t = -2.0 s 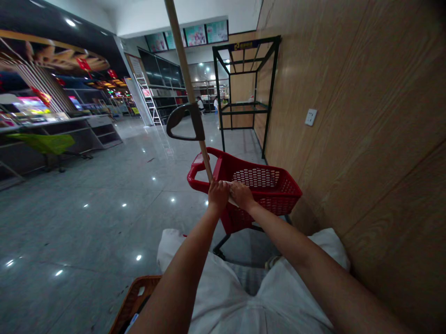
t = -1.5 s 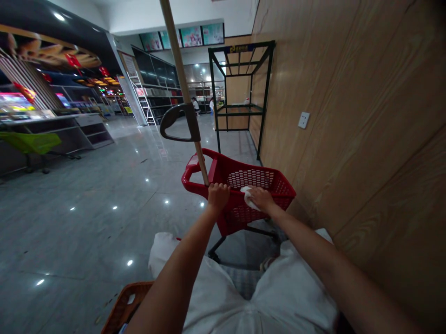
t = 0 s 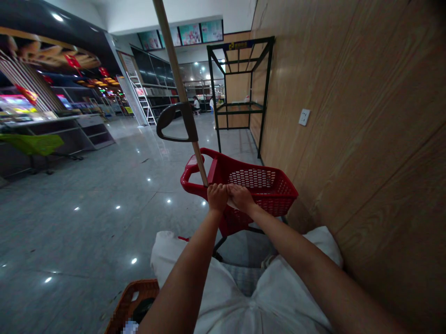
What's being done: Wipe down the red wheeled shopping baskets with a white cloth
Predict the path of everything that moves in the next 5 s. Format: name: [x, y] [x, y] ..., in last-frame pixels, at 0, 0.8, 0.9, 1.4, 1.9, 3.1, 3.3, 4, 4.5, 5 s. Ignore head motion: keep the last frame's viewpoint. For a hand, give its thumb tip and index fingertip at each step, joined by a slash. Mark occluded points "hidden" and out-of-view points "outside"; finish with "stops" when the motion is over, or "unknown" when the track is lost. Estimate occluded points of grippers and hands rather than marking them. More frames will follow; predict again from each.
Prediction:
red wheeled shopping basket: [241, 188] [239, 190] [239, 190] [240, 189] [238, 189] [243, 189] [241, 188] [238, 183] [232, 174] [227, 170]
white cloth: [232, 200] [228, 200] [235, 200] [230, 201] [268, 201] [232, 199] [252, 200] [258, 200] [251, 194] [252, 194]
left hand: [227, 187]/[227, 192] [223, 188]/[221, 193] [221, 188]/[220, 193] [224, 188]/[224, 192] [224, 187]/[224, 193] [228, 186]/[226, 190] [226, 184]/[224, 189] [234, 188]/[232, 191] [249, 185]/[249, 189] [238, 183]/[237, 187]
right hand: [231, 193]/[227, 188] [226, 195]/[226, 193] [234, 198]/[234, 195] [228, 195]/[227, 192] [267, 200]/[266, 196] [232, 194]/[229, 189] [252, 198]/[250, 193] [257, 197]/[256, 195] [252, 191]/[252, 190] [253, 199]/[249, 194]

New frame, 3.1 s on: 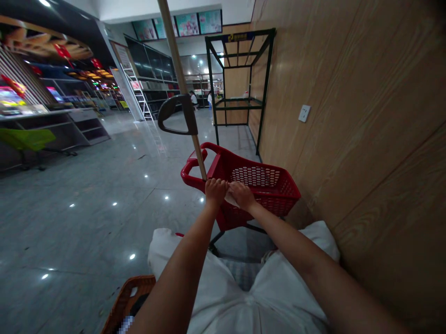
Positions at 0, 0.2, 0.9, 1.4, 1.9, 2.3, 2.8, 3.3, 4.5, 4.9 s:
red wheeled shopping basket: [242, 186] [240, 185] [237, 180] [231, 170] [225, 167] [225, 166] [224, 166] [224, 165] [221, 172] [219, 177]
white cloth: [231, 196] [251, 197] [256, 197] [250, 191] [250, 191] [250, 189] [236, 190] [231, 190] [236, 199] [233, 207]
left hand: [227, 183]/[225, 187] [225, 181]/[223, 186] [233, 185]/[231, 188] [248, 182]/[248, 186] [236, 180]/[236, 184] [238, 188]/[243, 182] [229, 186]/[230, 186] [234, 191]/[231, 183] [234, 206]/[228, 197] [230, 212]/[225, 205]
right hand: [230, 191]/[228, 186] [251, 195]/[249, 190] [256, 194]/[255, 192] [250, 188]/[251, 187] [252, 196]/[247, 191] [253, 193]/[248, 189] [238, 192]/[234, 188] [231, 193]/[227, 188] [238, 199]/[235, 190] [233, 180]/[236, 183]

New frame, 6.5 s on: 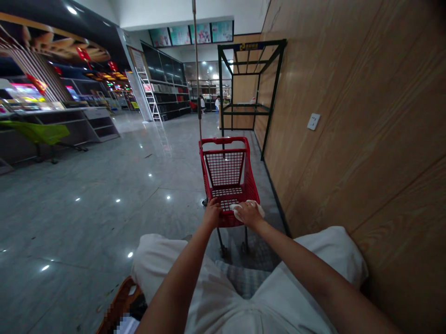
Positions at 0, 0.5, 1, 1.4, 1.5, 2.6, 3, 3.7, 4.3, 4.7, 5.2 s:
red wheeled shopping basket: [229, 180] [228, 180] [228, 180] [231, 181] [232, 181] [238, 181] [236, 180] [239, 182] [246, 179] [246, 183] [246, 184]
white cloth: [241, 211] [241, 210] [242, 210] [231, 214] [235, 214] [244, 214] [248, 211] [250, 212] [246, 208] [254, 194] [229, 202]
left hand: [224, 219]/[223, 215] [225, 220]/[223, 214] [224, 220]/[223, 215] [229, 214]/[231, 211] [230, 216]/[231, 213] [239, 219]/[241, 214] [238, 220]/[238, 215] [226, 214]/[227, 214] [246, 211]/[241, 209] [233, 215]/[226, 217] [222, 211]/[220, 209]
right hand: [236, 212]/[233, 208] [244, 214]/[241, 204] [241, 214]/[241, 207] [231, 215]/[229, 207] [236, 215]/[234, 208] [247, 217]/[243, 210] [250, 215]/[246, 209] [252, 214]/[247, 210] [248, 211]/[241, 207] [258, 196]/[251, 193] [228, 205]/[226, 200]

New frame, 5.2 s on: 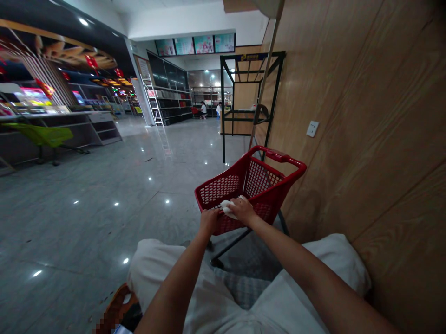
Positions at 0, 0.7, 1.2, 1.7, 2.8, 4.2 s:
red wheeled shopping basket: [247, 189] [252, 189] [252, 189] [253, 191] [257, 191] [252, 192]
white cloth: [229, 207] [228, 207] [236, 201] [263, 193] [226, 203] [264, 195]
left hand: [223, 217]/[221, 214] [217, 213]/[219, 210] [215, 212]/[216, 208] [215, 210]/[217, 207] [220, 211]/[220, 208] [225, 205]/[224, 194]
right hand: [229, 210]/[226, 205] [230, 207]/[226, 204] [233, 206]/[231, 199] [264, 194]/[261, 190] [225, 211]/[222, 203] [260, 195]/[258, 191]

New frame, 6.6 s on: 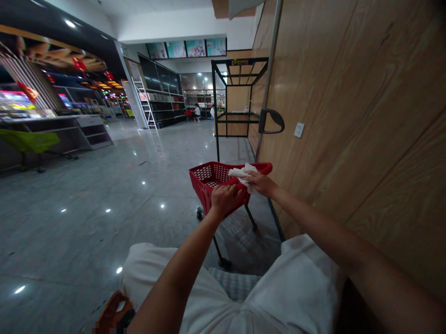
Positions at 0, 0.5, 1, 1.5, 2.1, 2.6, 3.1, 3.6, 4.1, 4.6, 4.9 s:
red wheeled shopping basket: [226, 186] [227, 188] [227, 187] [227, 187] [225, 187] [226, 188] [228, 188] [227, 185] [219, 187] [217, 189] [213, 191]
white cloth: [243, 174] [246, 174] [253, 172] [253, 171] [243, 175] [245, 175] [255, 172] [242, 176] [243, 180] [250, 181] [247, 179]
left hand: [240, 191]/[236, 189] [239, 189]/[238, 188] [240, 189]/[239, 189] [242, 188]/[241, 188] [245, 188]/[243, 190] [245, 187]/[243, 191] [242, 188]/[241, 187] [227, 178]/[224, 178] [232, 179]/[228, 177] [233, 184]/[230, 188] [218, 185]/[217, 190]
right hand: [251, 180]/[241, 178] [250, 177]/[242, 175] [254, 175]/[245, 172] [254, 174]/[247, 171] [247, 184]/[240, 179] [245, 184]/[239, 179] [254, 173]/[253, 169] [242, 176]/[237, 173] [247, 183]/[239, 179] [257, 184]/[248, 180] [252, 182]/[245, 177]

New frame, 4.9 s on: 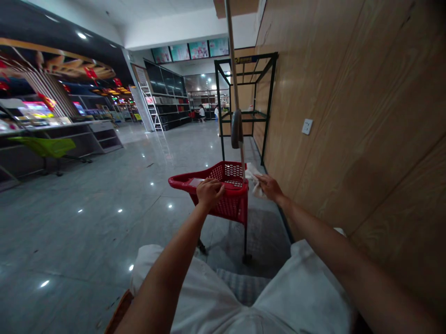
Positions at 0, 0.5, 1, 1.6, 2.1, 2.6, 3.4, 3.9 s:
red wheeled shopping basket: [219, 190] [227, 190] [231, 192] [233, 193] [235, 195] stops
white cloth: [254, 178] [234, 193] [234, 193] [238, 198] [234, 198] [246, 203] [249, 203] [256, 205]
left hand: [224, 185]/[223, 189] [228, 183]/[231, 180] [226, 192]/[222, 188] [217, 192]/[215, 186] [221, 191]/[219, 195] stops
right hand: [258, 181]/[251, 176] [231, 187]/[226, 186] [233, 188]/[230, 186] [235, 190]/[235, 194] [232, 199]/[228, 191] [244, 198]/[246, 198] [245, 199]/[245, 196] [252, 199]/[254, 198]

